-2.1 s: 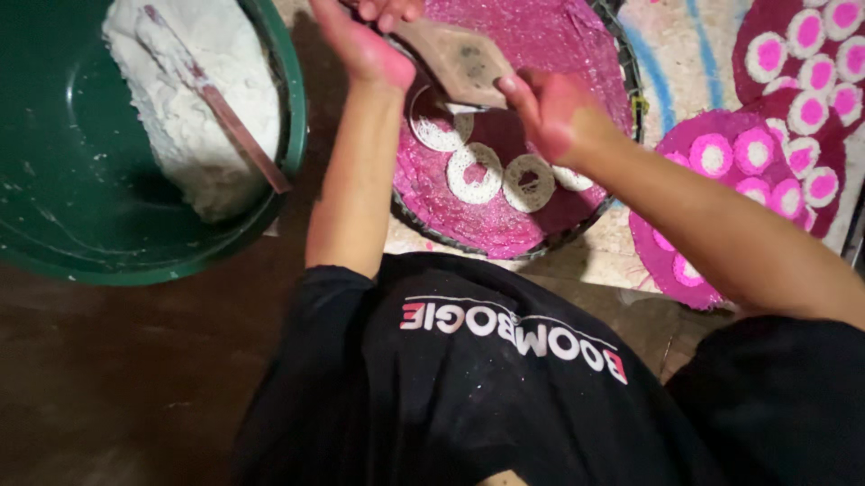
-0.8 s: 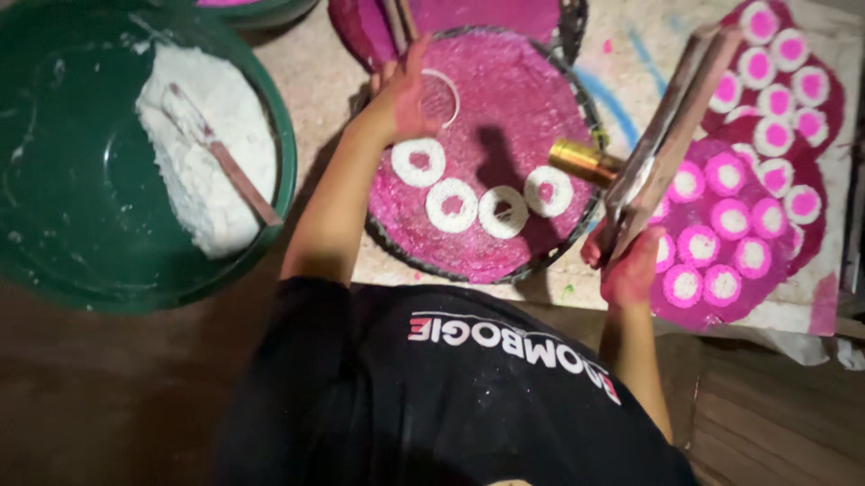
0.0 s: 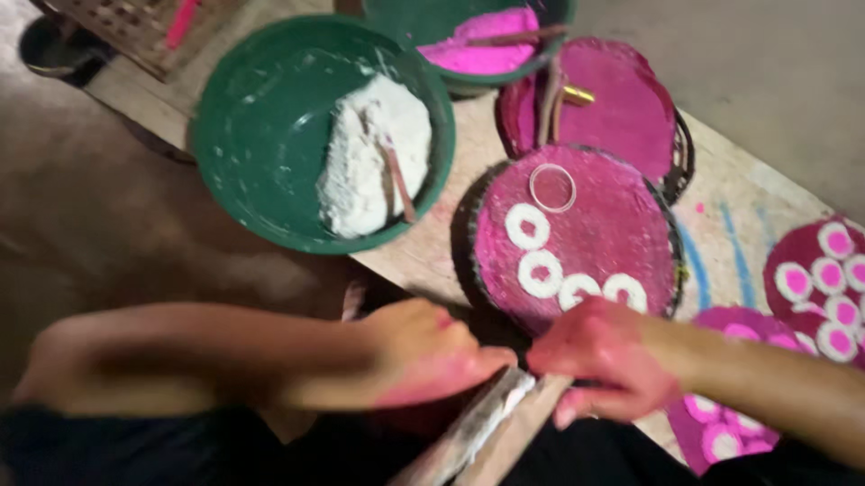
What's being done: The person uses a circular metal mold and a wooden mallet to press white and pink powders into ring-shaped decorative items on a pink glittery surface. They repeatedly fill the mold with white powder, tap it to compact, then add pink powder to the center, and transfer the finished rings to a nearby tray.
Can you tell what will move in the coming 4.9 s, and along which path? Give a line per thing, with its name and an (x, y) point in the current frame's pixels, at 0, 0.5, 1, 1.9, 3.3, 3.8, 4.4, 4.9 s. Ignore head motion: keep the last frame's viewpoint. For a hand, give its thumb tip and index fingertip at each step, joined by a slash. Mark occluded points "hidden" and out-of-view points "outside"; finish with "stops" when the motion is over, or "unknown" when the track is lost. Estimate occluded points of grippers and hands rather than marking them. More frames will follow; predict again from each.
wooden press barrel with brass nozzle: (484, 416) (91, 98) (86, 8) (171, 59) (162, 9) (170, 62) (185, 75) (153, 4)
wooden press plunger with handles: (520, 432) (345, 192) outside (251, 34) outside (252, 37) (263, 36) outside
wooden dough spatula: (395, 173) (363, 154) (342, 141) hidden (292, 120) (336, 139) (342, 148) (272, 90)
left hand: (472, 378)/(503, 364) (140, 170)/(203, 158) (131, 33)/(131, 10) (170, 50)/(203, 46) (185, 1)/outside (182, 101)/(206, 39) (205, 86)/(218, 45) (188, 13)/outside
right hand: (560, 421)/(574, 380) (411, 181)/(401, 160) (302, 131)/(328, 120) (226, 89)/(207, 57) (246, 107)/(250, 90) (170, 85)/(163, 48) (173, 80)/(176, 60) (205, 77)/(203, 44)

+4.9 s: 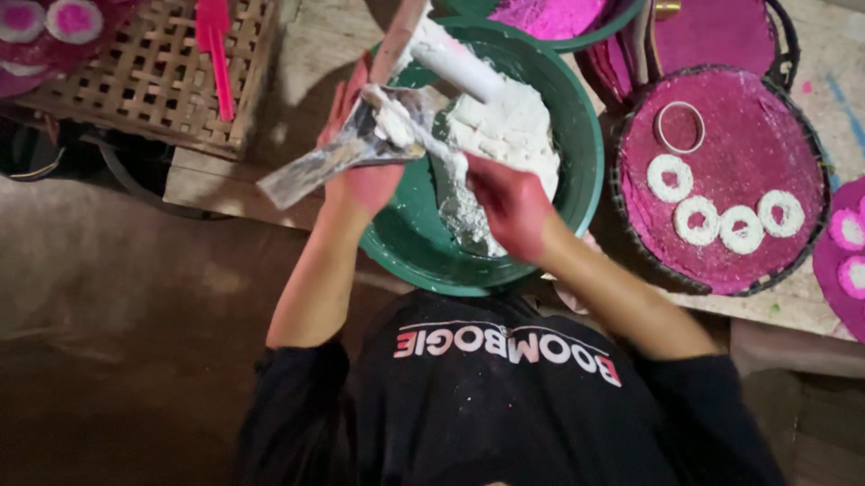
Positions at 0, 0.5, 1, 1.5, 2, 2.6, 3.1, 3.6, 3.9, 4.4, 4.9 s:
wooden press barrel with brass nozzle: (383, 131) (397, 125) (359, 160) (373, 126) (420, 115) (388, 109) (498, 208) (606, 271) (705, 233) (864, 200) outside
wooden press plunger with handles: (422, 40) (417, 31) (457, 109) (443, 14) outside outside (613, 154) (744, 302) (813, 253) outside outside
wooden dough spatula: (435, 146) (444, 167) (552, 90) (522, 129) (500, 125) (476, 120) (478, 153) stops
round tray with pink liner: (723, 180) (723, 180) (723, 180) (723, 180) (723, 180) (723, 180) (723, 180) (723, 180) (723, 180) (752, 174) (763, 181)
left hand: (414, 125)/(381, 73) (420, 120)/(378, 56) (378, 214)/(392, 166) (421, 168)/(426, 126) (458, 163)/(452, 104) (435, 147)/(431, 110) (496, 252)/(535, 230) (595, 254)/(621, 249) (685, 273)/(719, 224) (663, 106)/(647, 83) (636, 202)/(616, 167)
right hand: (476, 187)/(464, 156) (479, 204)/(472, 194) (596, 118)/(595, 84) (551, 144)/(542, 109) (514, 132)/(509, 113) (501, 136)/(491, 117) (554, 170)/(549, 130) (707, 315)/(772, 286) (796, 282)/outside (805, 284)/(810, 254) (841, 289)/(858, 251)

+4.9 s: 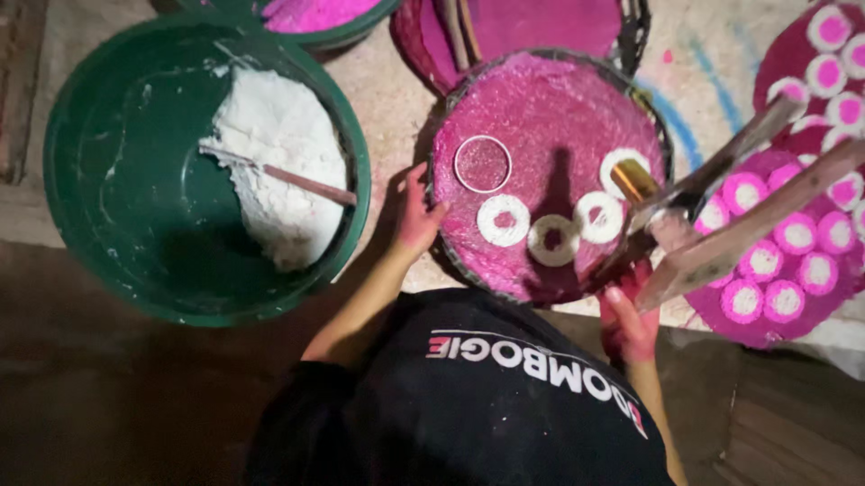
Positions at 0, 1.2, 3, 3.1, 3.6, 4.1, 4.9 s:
wooden press barrel with brass nozzle: (662, 205) (565, 189) (468, 187) (473, 191) (640, 211) (710, 223) (645, 199)
wooden press plunger with handles: (710, 250) (612, 200) (508, 174) (511, 183) (698, 223) (759, 265) (691, 228)
thin white ring mold: (482, 165) (482, 165) (482, 165) (482, 165) (483, 222) (462, 147) (477, 184)
round tray with pink liner: (547, 175) (528, 168) (528, 175) stops
left hand: (445, 203)/(421, 166) (449, 223)/(405, 170) (397, 90)/(421, 106) (406, 93)/(427, 111) (475, 255)/(492, 168) (466, 166)/(411, 82) (470, 211)/(474, 193)
right hand: (611, 294)/(634, 248) (609, 276)/(566, 231) (533, 206)/(533, 228) (542, 214)/(540, 241) (723, 282)/(643, 247) (751, 321)/(688, 264) (689, 282)/(633, 244)

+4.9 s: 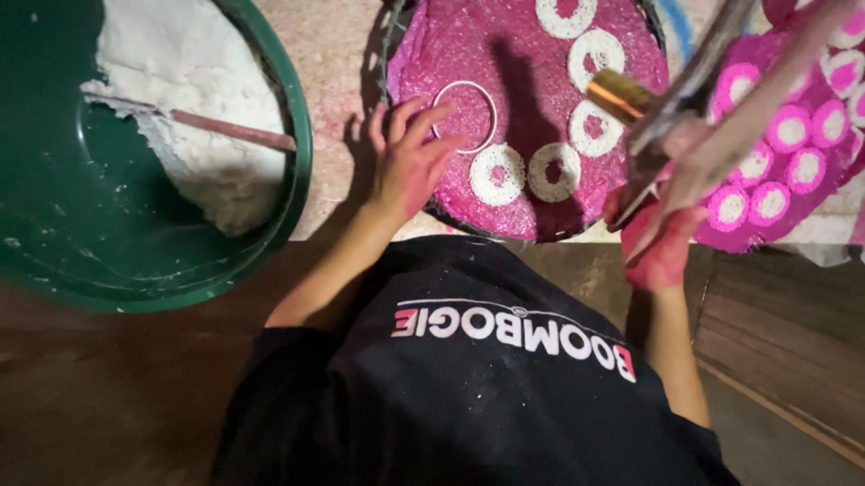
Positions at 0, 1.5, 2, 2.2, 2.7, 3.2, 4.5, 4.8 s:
wooden press barrel with brass nozzle: (658, 124) (451, 108) (588, 122) (654, 147) (726, 210) (717, 212) outside outside
wooden press plunger with handles: (710, 155) (481, 80) (630, 109) (694, 154) (755, 232) (750, 231) outside outside
thin white ring mold: (464, 117) (460, 131) (460, 131) (465, 131) (491, 102) (528, 109) hidden hidden
left hand: (457, 150)/(462, 129) outside/(365, 14) (467, 121)/(450, 40) (458, 171)/(470, 76) (472, 143)/(490, 37) (531, 128)/(547, 47) outside outside
right hand: (705, 218)/(641, 176) (505, 116)/(508, 104) (664, 149)/(618, 187) (712, 202)/(635, 201) (740, 273)/(666, 245) (735, 277)/(673, 238) (13, 332)/(32, 290) outside

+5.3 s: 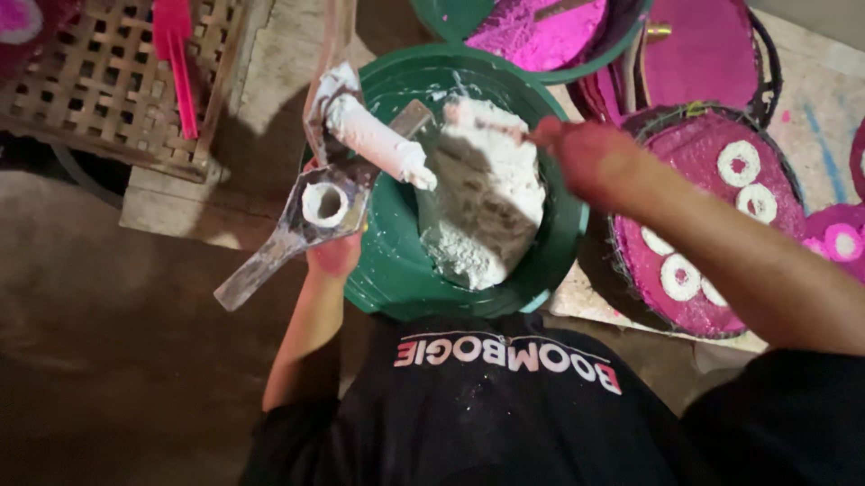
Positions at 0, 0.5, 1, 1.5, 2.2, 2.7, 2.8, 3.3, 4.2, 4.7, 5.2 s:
wooden press barrel with brass nozzle: (327, 207) (314, 209) (334, 164) (423, 199) (383, 138) (412, 126) (402, 123) (427, 192) (355, 139) (320, 98) (551, 232)
wooden press plunger with handles: (349, 121) (320, 117) (353, 70) (479, 142) (422, 43) (431, 20) (429, 23) (498, 132) (381, 50) (361, 12) (755, 219)
wooden dough spatula: (514, 131) (490, 108) (504, 159) (470, 204) (469, 116) (475, 142) (461, 158) (546, 193) (468, 136) (459, 193) (503, 172)
left hand: (363, 200)/(335, 168) (355, 197)/(337, 170) (354, 146)/(312, 107) (444, 221)/(443, 156) (406, 122)/(359, 74) (429, 124)/(406, 67) (423, 115)/(399, 58) (447, 194)/(452, 137) (399, 127)/(366, 86) (361, 115)/(343, 85) (581, 288)/(584, 259)
right hand: (551, 143)/(544, 137) (515, 116)/(504, 117) (557, 160)/(537, 151) (525, 224)/(496, 198) (550, 161)/(518, 122) (504, 176)/(491, 139) (493, 196)/(480, 163) (488, 209)/(478, 187) (560, 177)/(528, 134) (500, 222)/(481, 182) (717, 217)/(741, 152)

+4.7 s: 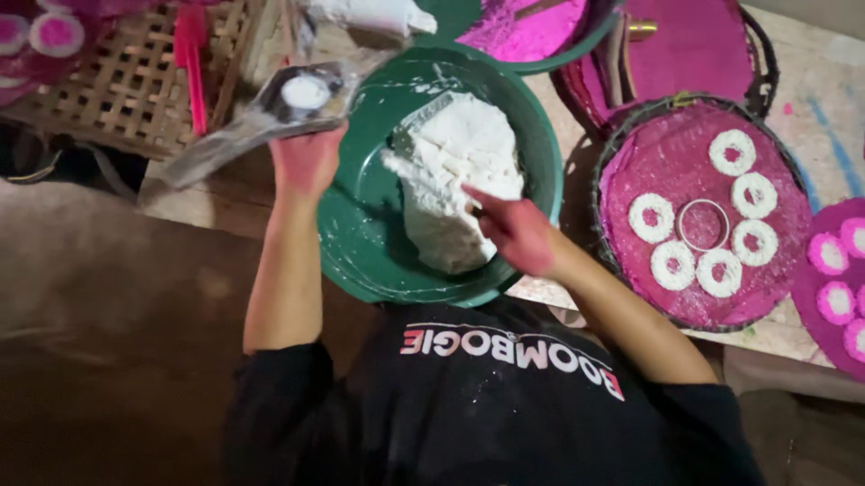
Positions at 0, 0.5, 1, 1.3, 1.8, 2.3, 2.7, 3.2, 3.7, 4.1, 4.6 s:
wooden press barrel with brass nozzle: (305, 99) (534, 232) (759, 347) (831, 300) (798, 287) (791, 246) (752, 228) (751, 233) (733, 222) (850, 257) outside
wooden press plunger with handles: (345, 14) (729, 222) outside outside outside (863, 243) (805, 226) (806, 236) (777, 223) outside outside
wooden dough spatula: (446, 193) (492, 169) stops
thin white ring mold: (703, 225) (703, 225) (703, 225) (703, 225) (703, 225) (703, 225) (703, 225) (703, 225) (703, 225) (770, 194) hidden
left hand: (346, 115)/(328, 85) (563, 289)/(568, 260) (786, 378)/(796, 332) (844, 352)/(857, 300) (801, 182)/outside (776, 141)/(816, 143) (686, 122)/(732, 144) (709, 134)/(740, 151) (683, 116)/(721, 137) (783, 164)/(807, 174) (722, 241)/(755, 227)
right hand: (483, 222)/(465, 183) (691, 220)/(714, 154) outside outside outside/(794, 337) outside/(823, 309) (861, 259)/(792, 277) (843, 272)/(797, 302) (820, 260)/(771, 271) outside outside

